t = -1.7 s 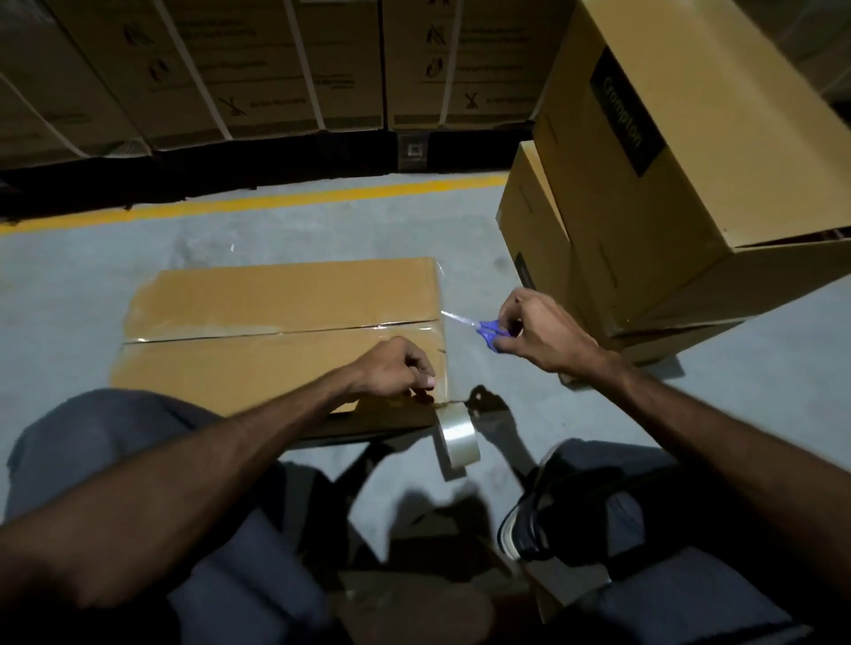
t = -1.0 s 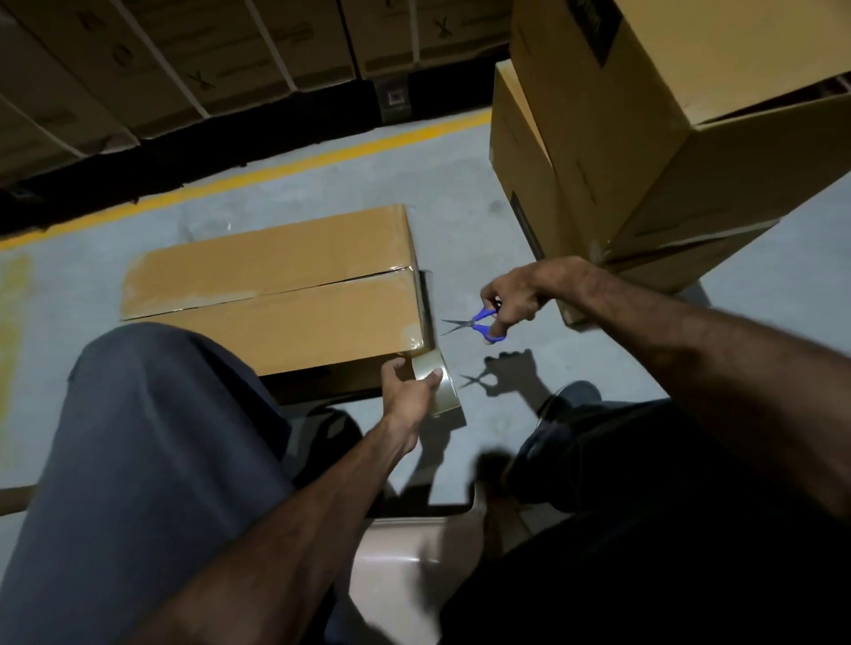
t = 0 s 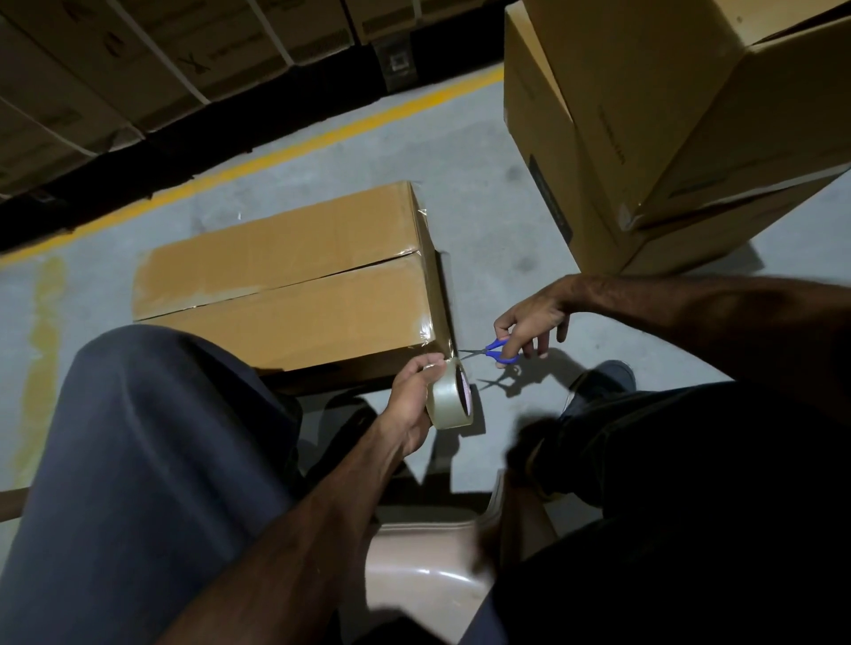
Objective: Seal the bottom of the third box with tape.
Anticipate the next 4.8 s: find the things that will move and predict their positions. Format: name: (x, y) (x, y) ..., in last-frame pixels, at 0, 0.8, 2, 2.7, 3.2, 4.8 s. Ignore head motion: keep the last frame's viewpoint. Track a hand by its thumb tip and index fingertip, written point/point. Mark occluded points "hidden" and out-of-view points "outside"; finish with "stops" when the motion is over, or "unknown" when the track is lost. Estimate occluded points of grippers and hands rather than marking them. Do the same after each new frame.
blue-handled scissors: (492, 351) (477, 350) (473, 347) (477, 348) (469, 262) (382, 295)
roll of clear tape: (451, 395) (449, 397) (451, 396) (449, 415) (407, 377) (331, 254)
left hand: (445, 369)/(446, 364) (447, 370)/(448, 365) (444, 367)/(449, 364) (451, 381)/(451, 379) (417, 337)/(422, 332) (350, 208)/(351, 206)
right hand: (500, 365)/(513, 348) (483, 359)/(494, 356) (487, 356)/(497, 347) (492, 360)/(504, 343) (483, 274)/(504, 263) unknown

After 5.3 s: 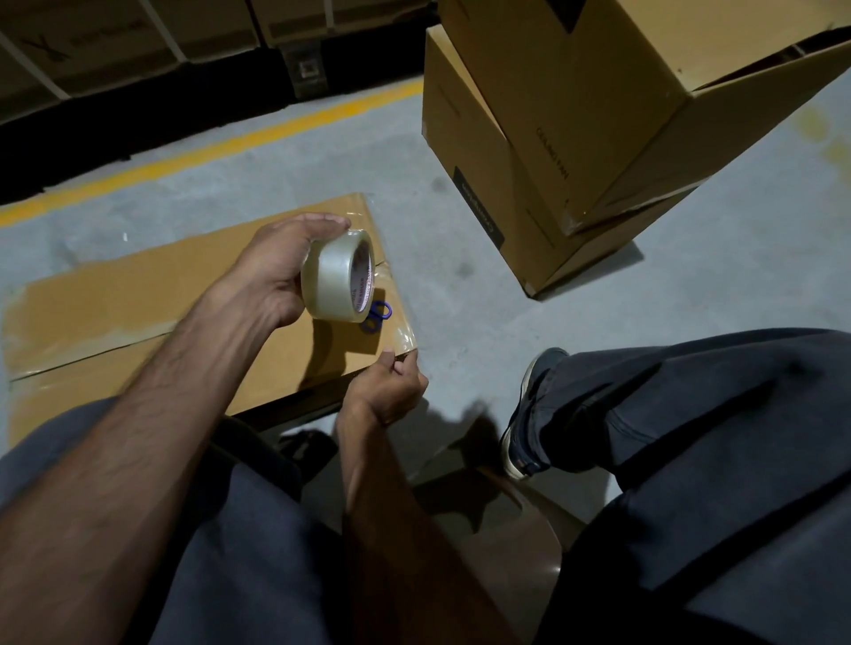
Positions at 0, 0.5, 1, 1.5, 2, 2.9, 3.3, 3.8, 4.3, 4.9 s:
roll of clear tape: (339, 275) (342, 280) (343, 277) (343, 275) (340, 270) (335, 264) (336, 263) (336, 266) (333, 261) (318, 241)
left hand: (347, 228)/(349, 224) (350, 231)/(352, 230) (351, 230)/(352, 227) (352, 229)/(352, 224) (347, 224)/(347, 220) (342, 217)/(342, 212) (342, 215)/(342, 209) (343, 216)/(343, 211) (337, 212)/(338, 207) (322, 193)/(320, 190)

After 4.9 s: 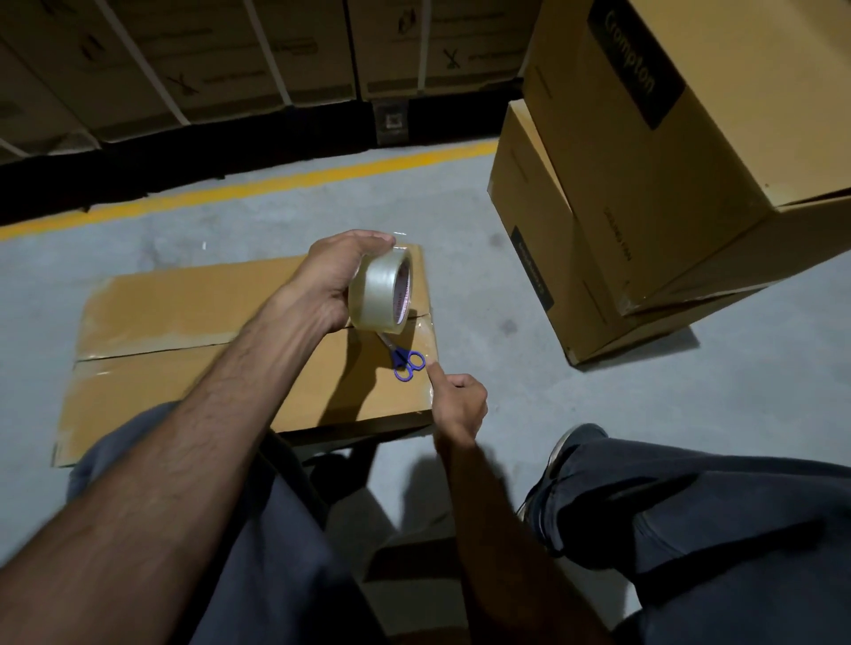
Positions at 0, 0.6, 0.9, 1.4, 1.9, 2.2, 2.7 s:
roll of clear tape: (382, 289) (370, 249) stops
left hand: (393, 246)/(393, 243) (377, 202)/(380, 201) stops
right hand: (433, 357)/(438, 385) (422, 306)/(441, 314) (422, 275)/(445, 280) (404, 252)/(418, 246) (413, 242)/(420, 256) (420, 247)/(419, 259) (418, 248)/(415, 269)

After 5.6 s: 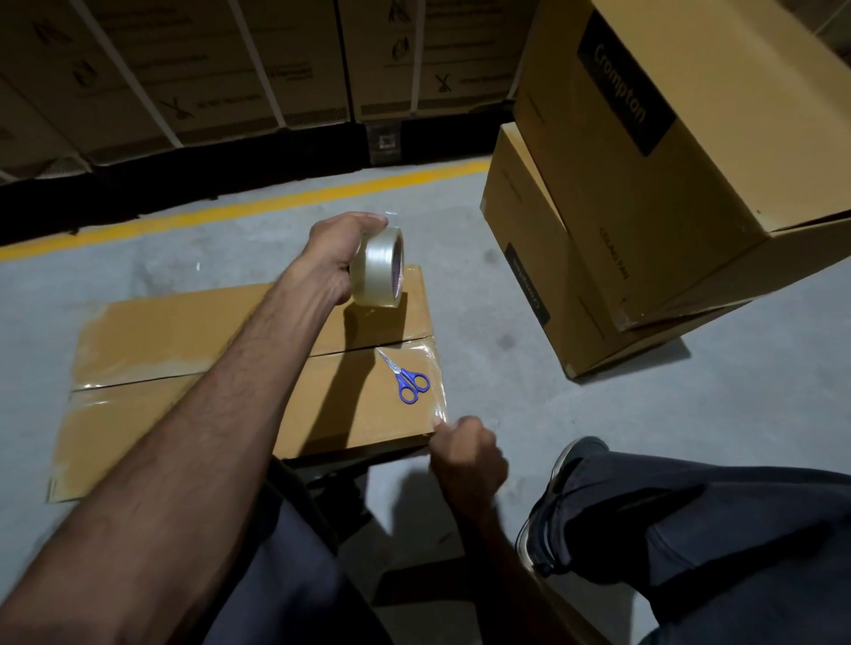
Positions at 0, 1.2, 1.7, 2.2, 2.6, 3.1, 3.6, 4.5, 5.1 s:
roll of clear tape: (378, 267) (333, 257) (328, 256) (306, 252) (245, 259) (94, 343) outside outside (107, 366)
long brown cardboard box: (253, 370) (253, 370) (253, 370) (253, 370) (253, 370) (253, 370) (271, 370) (431, 349) (452, 347)
left hand: (386, 222)/(387, 221) (334, 208)/(337, 205) (326, 205)/(331, 204) (303, 201)/(309, 201) (241, 200)/(245, 198) (87, 272)/(91, 269) outside outside (82, 305)/(101, 303)
right hand: (443, 411)/(456, 435) (411, 262)/(410, 269) (417, 263)/(407, 280) (418, 301)/(419, 316) (439, 380)/(434, 394) (441, 422)/(456, 425) (132, 477)/(116, 405) (313, 488)/(263, 445) (124, 358)/(132, 361)

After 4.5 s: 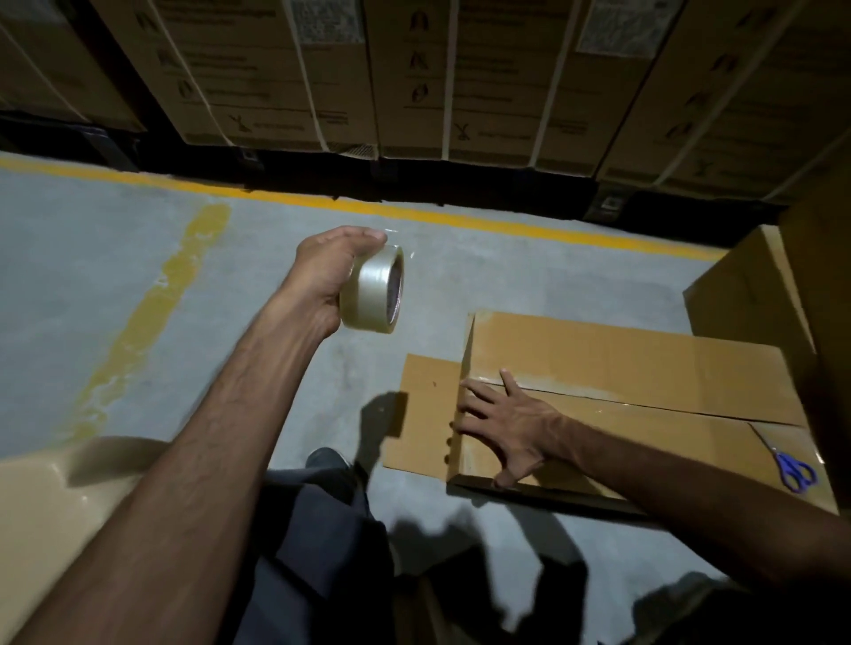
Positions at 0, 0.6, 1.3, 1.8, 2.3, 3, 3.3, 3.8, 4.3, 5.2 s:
roll of clear tape: (374, 287) (460, 321) (478, 337) (489, 340) (494, 356) (503, 351) (494, 351) stops
left hand: (382, 241)/(385, 239) (473, 272)/(477, 274) (488, 275)/(490, 282) (498, 284)/(498, 288) (496, 297)/(494, 288) (494, 265)/(488, 251) (488, 278)/(487, 268) (487, 292)/(485, 282) (490, 310)/(485, 298) (485, 316)/(482, 308)
right hand: (499, 486)/(460, 427) (498, 323)/(489, 326) (485, 327)/(479, 341) (499, 322)/(495, 338) (516, 336)/(503, 356) (513, 322)/(507, 350) (501, 319)/(503, 355) (491, 321)/(492, 343) (494, 316)/(489, 344) (498, 313)/(496, 347)

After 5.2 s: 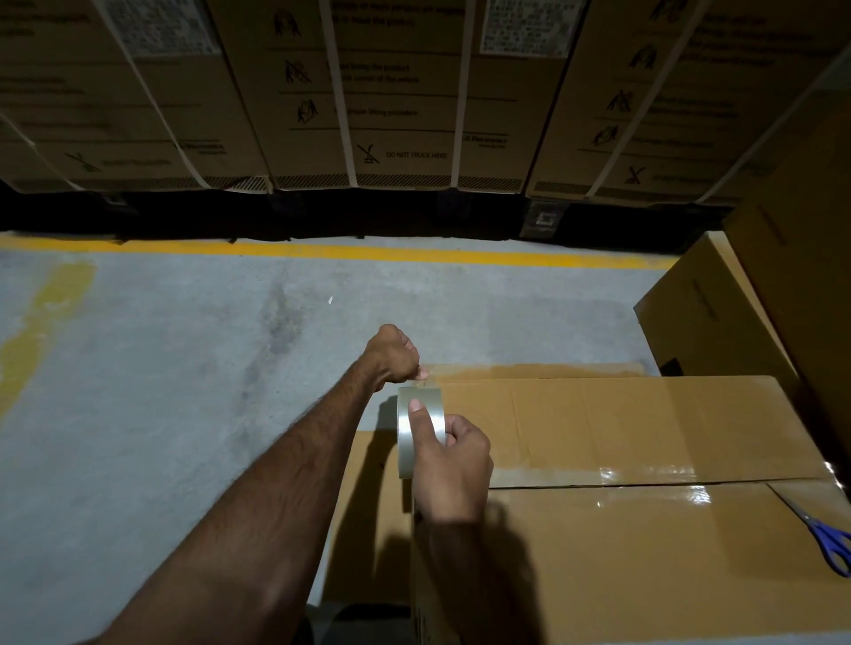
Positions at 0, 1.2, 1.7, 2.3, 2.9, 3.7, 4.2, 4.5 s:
roll of clear tape: (420, 431) (419, 439) (419, 543) outside outside outside outside outside
left hand: (415, 379)/(408, 371) (436, 384)/(409, 390) (436, 385)/(412, 393) (438, 384)/(412, 392) (436, 384)/(411, 392) (436, 383)/(412, 392) (426, 392)/(398, 374) (408, 599)/(413, 629)
right hand: (418, 397)/(422, 441) (422, 412)/(433, 465) unknown

